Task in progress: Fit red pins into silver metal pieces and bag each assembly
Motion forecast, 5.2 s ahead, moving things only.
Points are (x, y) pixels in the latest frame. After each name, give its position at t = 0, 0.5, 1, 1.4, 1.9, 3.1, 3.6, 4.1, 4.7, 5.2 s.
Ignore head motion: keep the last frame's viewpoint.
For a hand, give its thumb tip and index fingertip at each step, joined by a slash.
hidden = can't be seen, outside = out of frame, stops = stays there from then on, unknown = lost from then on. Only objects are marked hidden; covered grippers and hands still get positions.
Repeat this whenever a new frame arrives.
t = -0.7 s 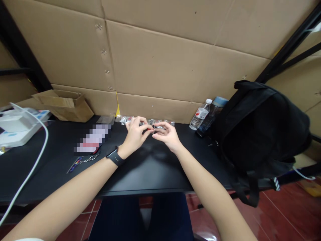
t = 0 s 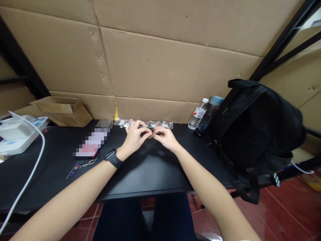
silver metal disc: (152, 135) (151, 136) (151, 138) (156, 143) stops
silver metal disc: hidden hidden hidden hidden (169, 137) (153, 130) (152, 131) (151, 131) (149, 141) (150, 146)
red pin: (152, 135) (149, 137) (154, 137) (158, 142) (158, 142) (158, 142) (158, 142) (158, 142) hidden hidden
red pin: hidden hidden hidden (140, 140) (144, 137) (150, 131) (149, 130) (151, 131) (152, 138) (152, 145)
left hand: (151, 133)/(151, 134) (151, 144)/(153, 130) (150, 145)/(151, 133) (140, 142)/(139, 140) (142, 135)/(141, 137) (149, 131)/(149, 131) (149, 130)/(150, 131) (149, 131)/(150, 131) (152, 144)/(153, 138) (134, 128)/(133, 124)
right hand: (152, 136)/(152, 136) (154, 139)/(153, 139) (157, 137)/(156, 138) (161, 140)/(161, 141) (170, 143)/(167, 135) (153, 136)/(154, 127) (151, 138)/(153, 128) (153, 133)/(153, 133) (153, 138)/(153, 140) (153, 142)/(154, 144)

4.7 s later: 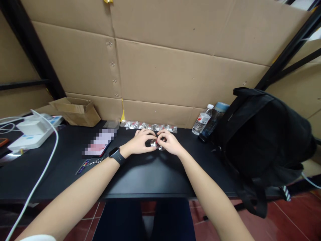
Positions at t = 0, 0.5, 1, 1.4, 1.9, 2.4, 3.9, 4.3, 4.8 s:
silver metal disc: (160, 147) (160, 147) (160, 147) (160, 146) (161, 146) (161, 147) (160, 137) (170, 131) (172, 130)
silver metal disc: (153, 144) (154, 149) (153, 152) (154, 152) (154, 152) (155, 154) (157, 137) hidden hidden
red pin: (156, 141) (156, 147) (155, 150) (154, 150) (154, 150) (155, 152) hidden hidden hidden
small clear plastic bag: (111, 125) (111, 125) (113, 125) (114, 125) (159, 136) (161, 136) hidden (161, 138) (161, 143)
left hand: (156, 147)/(157, 141) (139, 131)/(138, 127) (119, 129)/(120, 128) (111, 122)/(106, 115) (148, 143)/(156, 143) (157, 150)/(156, 154) (156, 135)/(154, 134) (160, 143)/(160, 135) (158, 148)/(157, 146)
right hand: (157, 141)/(158, 143) (157, 145)/(157, 147) (156, 147)/(156, 149) (159, 142)/(159, 143) (165, 145)/(163, 144) (163, 147)/(160, 147) (160, 137)/(158, 129) (169, 128)/(169, 122) (172, 129)/(172, 122)

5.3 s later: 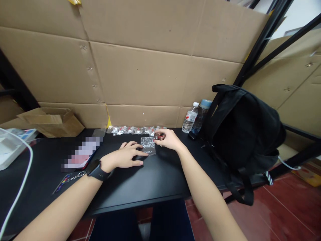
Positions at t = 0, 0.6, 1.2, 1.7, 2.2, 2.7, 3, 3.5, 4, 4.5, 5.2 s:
silver metal disc: (160, 137) (157, 147) (150, 145) hidden hidden hidden hidden hidden hidden hidden hidden
left hand: (143, 163)/(148, 156) (142, 166)/(149, 156) (142, 166)/(149, 157) (137, 153)/(145, 151) (137, 145)/(140, 139) (141, 146)/(144, 140) (139, 145)/(140, 135) (140, 149)/(143, 143) (140, 148)/(140, 146) (140, 146)/(136, 148) (141, 150)/(144, 149)
right hand: (156, 142)/(155, 136) (156, 154)/(156, 150) (151, 149)/(150, 147) (147, 145)/(147, 140) (150, 144)/(150, 145) (153, 144)/(152, 145) (152, 141)/(153, 144) (150, 144)/(147, 141) (147, 143)/(145, 141) (150, 146)/(147, 139) (151, 143)/(148, 142)

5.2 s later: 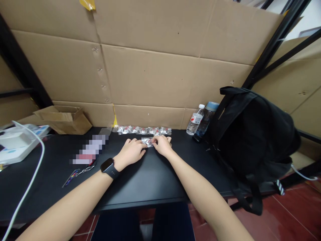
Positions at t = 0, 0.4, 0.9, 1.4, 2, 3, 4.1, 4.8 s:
silver metal disc: hidden hidden (166, 143) (161, 145) (156, 142) (152, 140) (145, 139) (145, 143)
red pin: hidden hidden (130, 149) (135, 144) (143, 147) (146, 141) (145, 139) (147, 142)
left hand: (145, 150)/(147, 149) (149, 147)/(150, 142) (126, 147)/(126, 144) (133, 143)/(133, 144) (146, 145)/(143, 145) (147, 142)/(145, 142) (144, 140)/(145, 140) (144, 137)/(147, 136)
right hand: (155, 143)/(152, 143) (156, 139)/(151, 136) (166, 148)/(163, 141) (161, 149)/(158, 142) (154, 146)/(151, 141) (151, 145)/(151, 135) (145, 146)/(146, 137) (149, 143)/(149, 144)

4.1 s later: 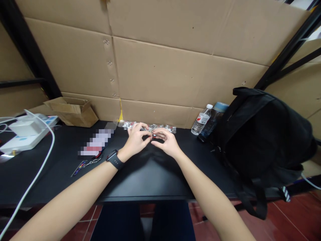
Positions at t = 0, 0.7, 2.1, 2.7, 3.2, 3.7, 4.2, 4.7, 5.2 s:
silver metal disc: (153, 137) (152, 140) (155, 150) stops
silver metal disc: hidden hidden (166, 146) (167, 147) (166, 144) (157, 135) (154, 135) (154, 135) (155, 137)
red pin: (151, 137) (154, 139) (155, 149) stops
red pin: hidden hidden hidden (148, 141) (150, 142) (152, 136) (152, 135) (153, 136) (155, 137)
left hand: (151, 137)/(152, 137) (151, 134)/(154, 133) (142, 140)/(142, 142) (147, 141)/(147, 142) (149, 142)/(149, 143) (151, 136)/(151, 137) (152, 135)/(152, 135) (152, 136)/(153, 136) (153, 137)/(154, 138)
right hand: (152, 143)/(154, 135) (156, 140)/(156, 141) (167, 151)/(163, 143) (167, 152)/(163, 144) (167, 150)/(163, 144) (156, 141)/(158, 131) (153, 143)/(156, 131) (153, 144)/(157, 137) (156, 138)/(156, 138)

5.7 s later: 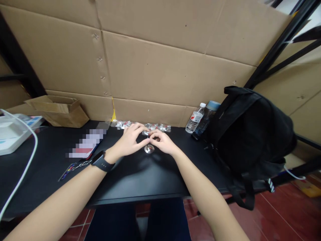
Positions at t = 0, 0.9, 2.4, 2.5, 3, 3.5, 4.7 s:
silver metal disc: (149, 149) (149, 149) (150, 149) (151, 149) (156, 134) (151, 137) hidden
silver metal disc: (149, 137) (150, 144) (135, 145) (135, 145) (143, 135) (148, 136) hidden
red pin: hidden hidden (152, 148) (153, 147) (156, 134) (154, 135) hidden
left hand: (149, 140)/(150, 133) (148, 143)/(150, 140) (135, 141)/(133, 144) (135, 141)/(134, 144) (142, 134)/(142, 137) (147, 136)/(147, 137) (120, 126)/(118, 119)
right hand: (149, 141)/(150, 143) (152, 140)/(152, 142) (153, 148)/(152, 148) (154, 147)/(153, 148) (155, 134)/(154, 136) (150, 136)/(150, 135) (158, 131)/(159, 125)

